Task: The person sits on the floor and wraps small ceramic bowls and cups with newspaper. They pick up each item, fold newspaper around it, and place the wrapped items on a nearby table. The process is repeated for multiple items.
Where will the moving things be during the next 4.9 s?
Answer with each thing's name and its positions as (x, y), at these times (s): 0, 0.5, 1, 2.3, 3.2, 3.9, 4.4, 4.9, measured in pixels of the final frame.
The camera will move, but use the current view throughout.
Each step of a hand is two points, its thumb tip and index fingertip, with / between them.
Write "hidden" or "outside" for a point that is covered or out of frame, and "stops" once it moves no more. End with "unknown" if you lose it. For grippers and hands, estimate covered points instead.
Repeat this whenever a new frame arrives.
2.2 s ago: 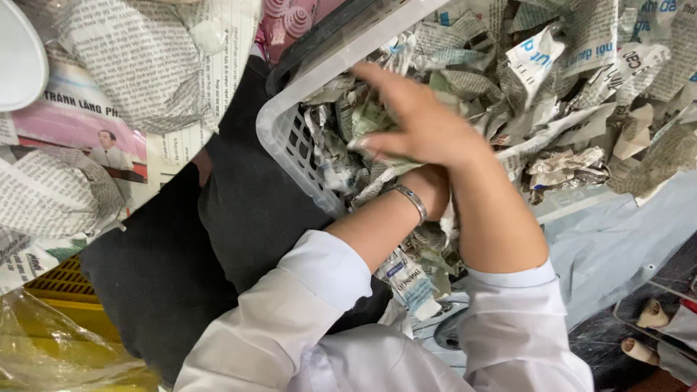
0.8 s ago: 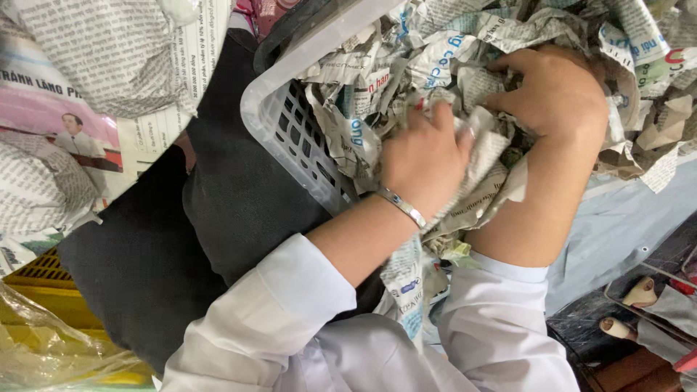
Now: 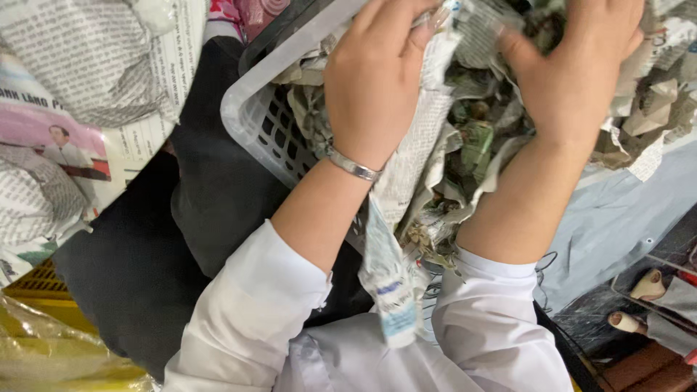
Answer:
pile of crumpled newspaper scraps: (479, 103) (485, 100) (498, 89) (508, 84) (513, 91) (527, 68) (534, 75) (497, 97)
left hand: (420, 35)/(421, 19) (443, 83)/(406, 20) (438, 142)/(441, 101) (402, 127)/(395, 117) (373, 132)/(370, 126) (402, 31)/outside (392, 44)/(396, 11) (426, 15)/(401, 19)
right hand: (490, 54)/outside (507, 47)/outside (413, 88)/(414, 21) (410, 82)/(418, 30) (433, 57)/outside (439, 80)/(442, 47) (436, 30)/outside outside

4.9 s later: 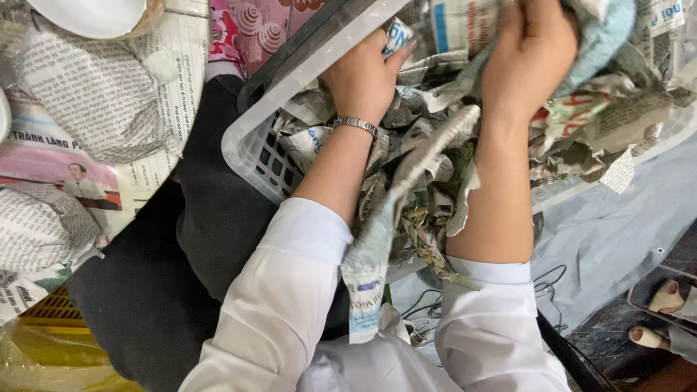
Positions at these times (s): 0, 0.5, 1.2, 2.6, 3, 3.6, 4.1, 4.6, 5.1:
newspaper sheet with blue headline: (463, 27) (456, 31) (477, 25) (515, 34) (547, 34) (529, 53) (561, 35) (548, 42) (371, 47)
pile of crumpled newspaper scraps: (474, 120) (472, 126) (507, 121) stops
left hand: (409, 48)/(386, 52) (417, 24)/(412, 11) (445, 31)/(446, 18) (434, 25)/(425, 62) (499, 75)/outside (476, 52)/(474, 14) (528, 127)/outside (522, 109)/outside (282, 69)/(299, 110)
right hand: (510, 6)/outside (479, 28)/outside (447, 62)/outside (610, 10)/outside (594, 92)/outside (606, 70)/(567, 29) (473, 75)/(519, 15) (446, 105)/(519, 21) (412, 254)/(432, 198)

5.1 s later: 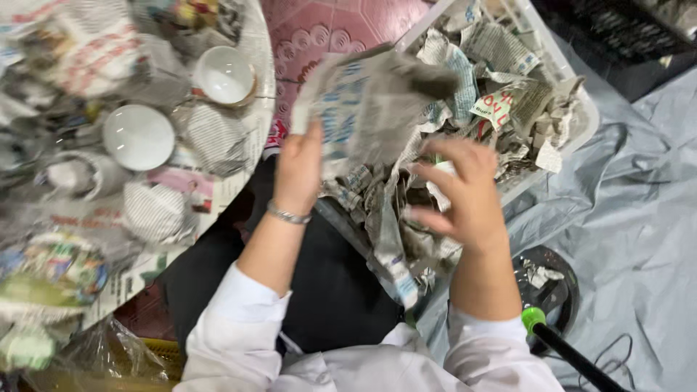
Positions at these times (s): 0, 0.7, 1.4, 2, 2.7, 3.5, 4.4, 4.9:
newspaper sheet with blue headline: (365, 109) (179, 304) (229, 304) (238, 332) (230, 344) (198, 290) (356, 229) outside
small torn newspaper scrap: hidden hidden hidden hidden hidden hidden (182, 369) (252, 388)
left hand: (315, 123)/(326, 151) (187, 275)/(218, 261) (231, 273)/(256, 246) (249, 360)/(247, 330) (205, 363)/(137, 371) (173, 347)/(154, 335) (153, 385)/(177, 374) outside/(252, 368)
right hand: (399, 217)/(403, 172) (363, 174)/(362, 147) (267, 321)/(259, 303) (282, 329)/(287, 304) (278, 325)/(267, 316) (285, 267)/(269, 253) (389, 183)/(389, 159) (284, 360)/(265, 327)

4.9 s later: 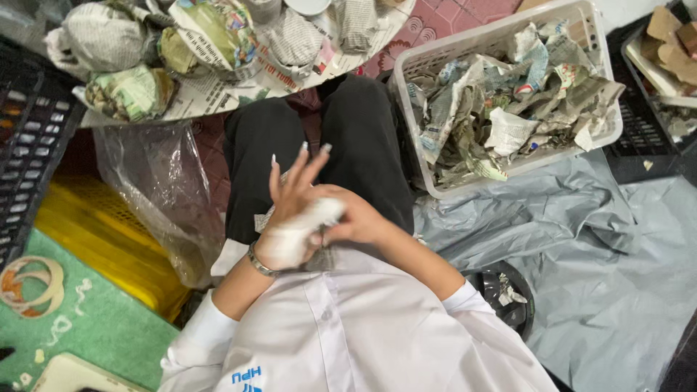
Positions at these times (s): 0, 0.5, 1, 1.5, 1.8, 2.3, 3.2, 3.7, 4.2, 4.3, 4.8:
small white ceramic dish: (308, 4) (308, 4) (308, 4) (308, 4) (308, 4) outside (374, 112) (314, 197) (294, 169) (298, 163) (311, 158)
newspaper sheet with blue headline: (310, 242) (323, 199) (315, 198) (313, 192) (315, 192) (312, 192) (297, 189) (276, 184) (283, 213) (284, 204) (263, 182)
small torn newspaper scrap: (307, 226) (400, 156) hidden hidden hidden hidden hidden hidden hidden hidden hidden
left hand: (313, 227)/(331, 196) (313, 212)/(300, 171) (296, 202)/(293, 178) (295, 193)/(288, 170) (298, 193)/(291, 168) (299, 196)/(293, 172) (292, 192)/(285, 166) (282, 181)/(265, 156) (289, 212)/(281, 187) (268, 218)/(279, 198) (232, 202)/(237, 196)
right hand: (325, 230)/(317, 201) (416, 133)/(418, 126) (418, 127)/(424, 134) (408, 119)/(416, 123) (421, 116)/(429, 117) outside/(342, 31) (376, 113)/(369, 97) (326, 190)/(313, 186) (316, 170)/(308, 173) (319, 166)/(312, 169) (331, 158)/(328, 166)

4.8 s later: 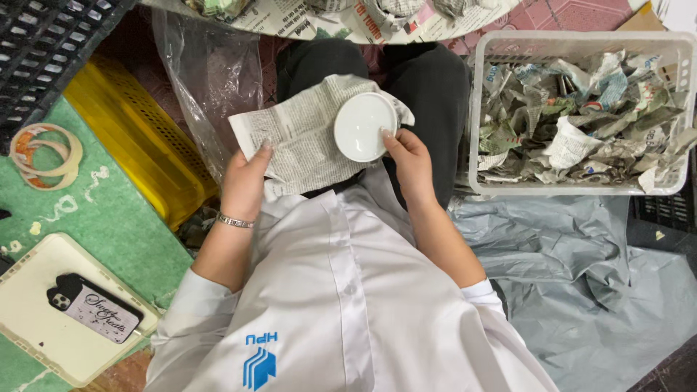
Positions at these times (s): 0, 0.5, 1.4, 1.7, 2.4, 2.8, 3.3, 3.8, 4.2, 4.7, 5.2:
small white ceramic dish: (365, 127) (337, 152) (341, 147) (337, 144) (327, 136) (322, 132) (315, 132) (313, 132) (316, 136) (312, 123) (318, 119)
newspaper sheet with blue headline: (307, 136) (304, 135) (322, 140) (313, 142) (313, 144) (322, 143) (322, 143) (319, 141) (309, 136) (306, 125) (310, 119)
left hand: (270, 145)/(275, 141) (346, 194)/(339, 129) (350, 180)/(342, 122) (354, 176)/(340, 119) (326, 184)/(336, 135) (325, 178)/(336, 147) (322, 176)/(333, 153) (321, 175)/(331, 145) (306, 205)/(309, 173) (321, 171)/(323, 168) (338, 147)/(330, 145)
right hand: (385, 134)/(378, 141) (359, 149)/(360, 149) (407, 129)/(393, 129) (363, 184)/(353, 157) (378, 182)/(358, 156) (361, 164)/(349, 154) (346, 172)/(345, 155) (356, 168)/(338, 152) (346, 169)/(336, 152) (341, 166)/(337, 150) (337, 172)/(342, 153)

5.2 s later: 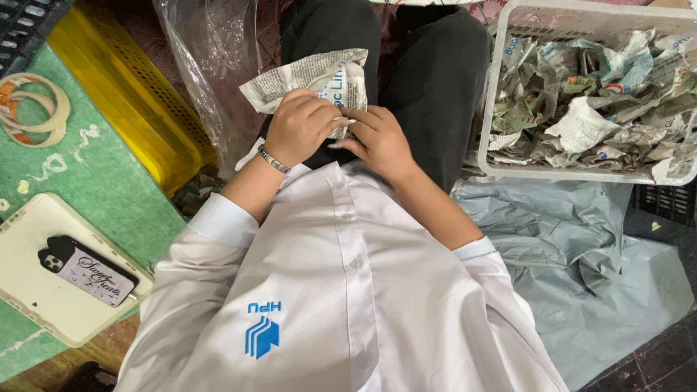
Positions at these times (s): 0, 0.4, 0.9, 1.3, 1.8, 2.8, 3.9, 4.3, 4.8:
newspaper sheet with blue headline: (314, 87) (306, 95) (309, 90) (311, 90) (312, 91) (335, 90) (323, 105) (344, 109) (358, 110)
left hand: (343, 119)/(334, 116) (332, 149)/(323, 134) (321, 131)/(324, 121) (317, 141)/(316, 121) (315, 125)/(306, 106) (314, 127)/(293, 71) (279, 69)/(298, 98) (321, 63)/(330, 95) (349, 78)/(341, 78)
right hand: (340, 146)/(347, 125) (333, 143)/(338, 132) (340, 149)/(342, 123) (339, 138)/(334, 122) (345, 136)/(340, 123) (350, 132)/(345, 116) (355, 116)/(345, 107) (327, 133)/(357, 85) (386, 93)/(369, 105)

